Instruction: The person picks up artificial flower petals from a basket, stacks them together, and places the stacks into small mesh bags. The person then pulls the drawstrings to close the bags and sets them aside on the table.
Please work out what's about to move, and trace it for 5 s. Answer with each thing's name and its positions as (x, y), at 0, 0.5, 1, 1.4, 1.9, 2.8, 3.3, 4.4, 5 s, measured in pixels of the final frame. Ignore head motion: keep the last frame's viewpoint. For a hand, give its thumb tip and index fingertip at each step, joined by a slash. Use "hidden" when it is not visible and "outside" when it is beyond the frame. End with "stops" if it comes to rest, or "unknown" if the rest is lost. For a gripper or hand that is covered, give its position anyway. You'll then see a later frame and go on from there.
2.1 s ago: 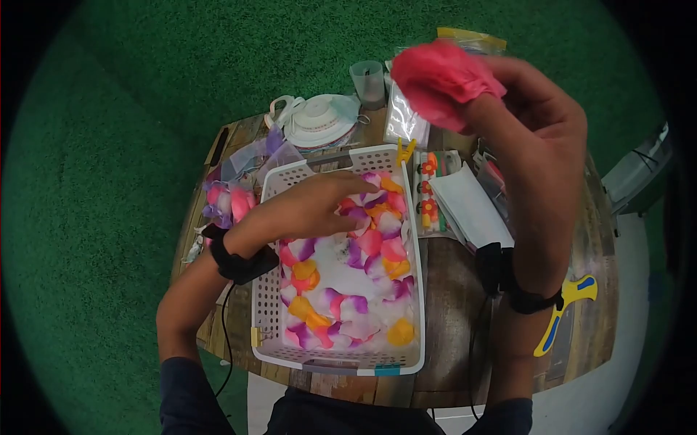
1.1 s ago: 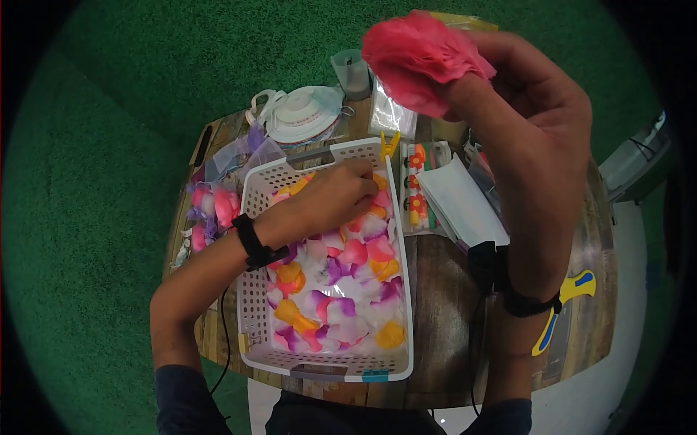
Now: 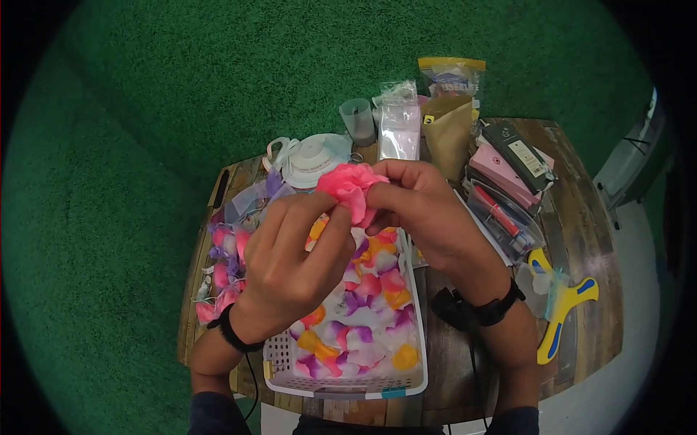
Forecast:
stack of pink petals: (351, 189) (357, 189) (353, 198) (358, 200) (359, 196) (405, 150) (417, 142) (374, 249) (367, 219)
pink petal: (353, 203) (369, 207) hidden hidden hidden hidden hidden hidden hidden
pink petal: hidden hidden hidden hidden hidden (388, 239) (390, 232) (369, 238) hidden
left hand: (335, 229)/(341, 210) (329, 224)/(354, 200) (324, 221)/(354, 201) (328, 228)/(364, 200) (327, 227)/(359, 196) (366, 226)/(377, 210) (377, 232)/(376, 228) (349, 271)/(366, 256) (345, 242)/(369, 222)
right hand: (362, 191)/(355, 191) (373, 189)/(362, 190) (381, 189)/(361, 192) (384, 182)/(369, 197) (372, 191)/(362, 196) (416, 150)/(409, 146) (429, 144)/(422, 137) (380, 244)/(376, 246) (383, 216)/(372, 215)

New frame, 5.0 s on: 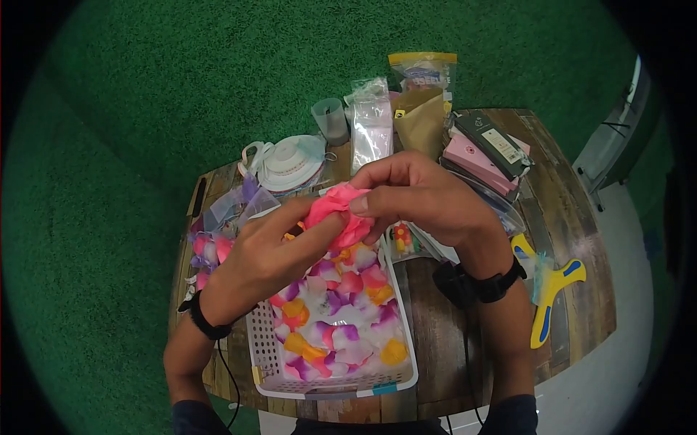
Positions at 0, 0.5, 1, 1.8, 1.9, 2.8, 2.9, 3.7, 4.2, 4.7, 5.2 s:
stack of pink petals: (339, 214) (331, 216) (331, 213) (312, 183) (312, 183) (315, 182) (315, 182) (310, 181) (312, 186) (296, 203) (244, 261)
left hand: (319, 240)/(341, 217) (312, 236)/(332, 218) (314, 229)/(336, 211) (282, 187)/(313, 185) (278, 186)/(313, 186) (311, 193)/(324, 177) (312, 193)/(324, 177) (307, 192)/(318, 175) (308, 196)/(317, 190) (289, 220)/(297, 206) (216, 262)/(257, 248)
right hand: (353, 209)/(344, 210) (347, 203)/(340, 210) (348, 198)/(337, 208) (332, 199)/(334, 180) (329, 201)/(332, 178) (343, 183)/(344, 173) (340, 182)/(346, 174) (336, 196)/(333, 171) (322, 211)/(325, 199) (319, 221)/(309, 199) (275, 262)/(245, 258)

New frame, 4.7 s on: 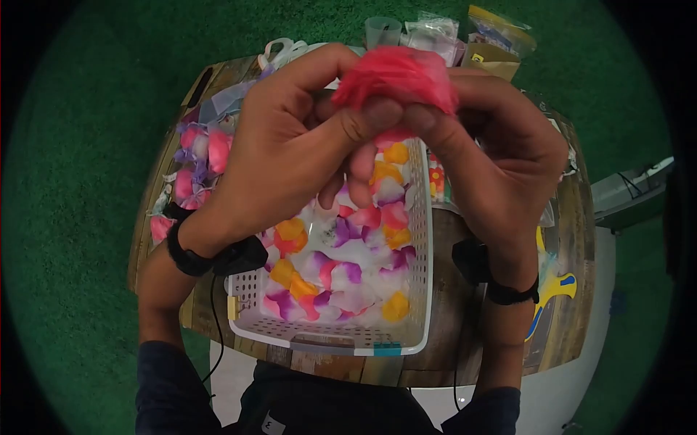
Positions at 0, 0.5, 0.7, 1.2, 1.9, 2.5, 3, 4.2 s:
stack of pink petals: (396, 85) (279, 147) (251, 216) (244, 244) (258, 185) (246, 195) (263, 201) (263, 217)
pink petal: hidden hidden hidden hidden hidden (315, 266) (266, 228) (261, 232)
left hand: (384, 103)/(386, 93) (233, 138)/(296, 136) (202, 128)/(289, 178) (233, 194)/(278, 217) (247, 179)/(266, 194) (240, 185)/(255, 205) (258, 202)/(269, 204) (257, 221)/(264, 217)
right hand: (420, 121)/(419, 87) (332, 158)/(293, 138) (311, 209)/(256, 199) (278, 237)/(241, 232) (318, 286)/(331, 264) (329, 266)/(330, 261) (273, 230)/(271, 225) (269, 239)/(257, 212)

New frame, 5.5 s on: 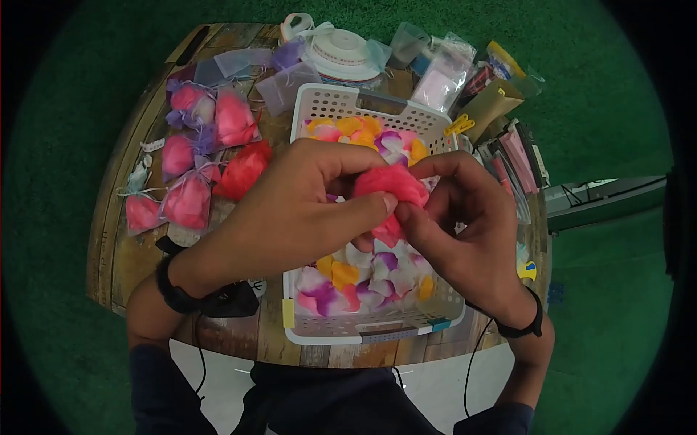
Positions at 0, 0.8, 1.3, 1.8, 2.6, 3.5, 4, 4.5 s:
stack of pink petals: (390, 198) (316, 88) (315, 84) (299, 76) (310, 86) (342, 77) (338, 79) (294, 44)
left hand: (395, 207)/(407, 195) (304, 64)/(337, 58) (315, 69)/(336, 64) (298, 57)/(319, 69) (318, 75)/(325, 80) (321, 78)/(347, 61) (326, 69)/(353, 80) (276, 36)/(304, 36)
right hand: (409, 214)/(414, 182) (351, 148)/(341, 156) (330, 169)/(331, 154) (357, 142)/(362, 130) (369, 88)/(377, 86) (378, 134)/(344, 87) (377, 137)/(350, 86) (327, 168)/(322, 157)

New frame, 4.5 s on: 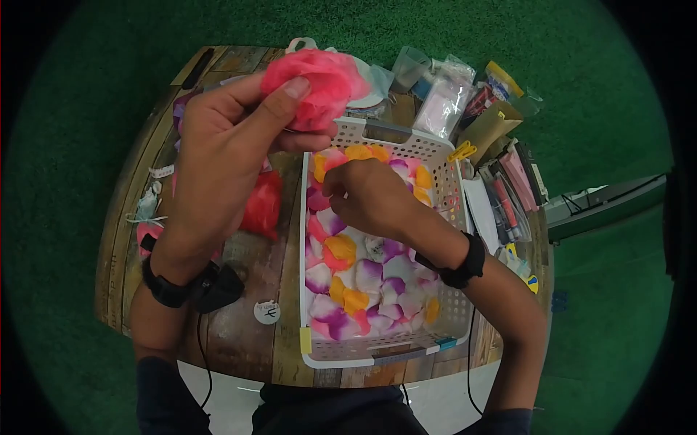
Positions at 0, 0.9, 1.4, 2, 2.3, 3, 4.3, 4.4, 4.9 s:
stack of pink petals: (314, 89) (321, 93) (348, 137) (376, 185) (381, 209) (385, 221) (394, 218) (385, 211) (373, 172)
light pink petal: hidden hidden (372, 176) (417, 187) hidden hidden hidden hidden hidden
right hand: (338, 200)/(333, 189) (330, 203)/(339, 187) (377, 196)/(377, 191) (440, 210)/(431, 186) (425, 240)/(398, 223) (470, 200)/(471, 183) (439, 213)/(452, 215) (464, 197)/(473, 200) (419, 183)/(404, 177)

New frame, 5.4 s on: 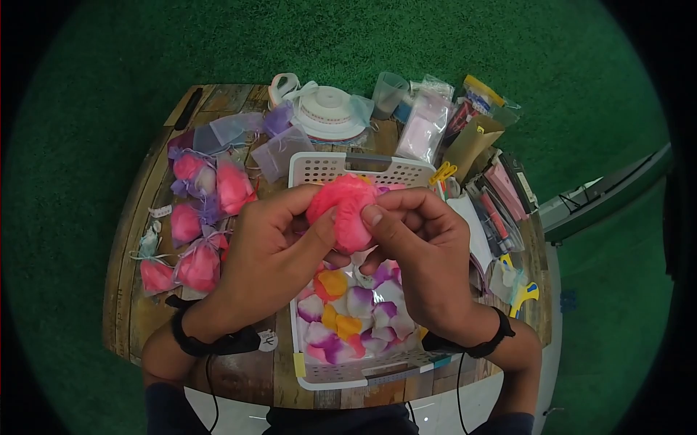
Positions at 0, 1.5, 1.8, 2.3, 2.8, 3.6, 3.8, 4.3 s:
stack of pink petals: (344, 212) (368, 220) (352, 216) (329, 197) (320, 190) (350, 221) (351, 222) (350, 235)
pink petal: hidden hidden hidden hidden hidden (344, 294) (339, 292) (358, 253)
left hand: (340, 218)/(355, 204) (372, 251)/(382, 221) (347, 220)/(360, 207) (312, 196)/(332, 176) (306, 189)/(327, 170) (337, 235)/(347, 224) (339, 237)/(353, 223) (347, 248)/(360, 231)
right hand: (373, 212)/(372, 206) (369, 221)/(367, 200) (359, 216)/(359, 198) (315, 259)/(314, 243) (330, 251)/(334, 241) (367, 284)/(365, 274) (368, 277)/(360, 272) (374, 239)/(376, 232)

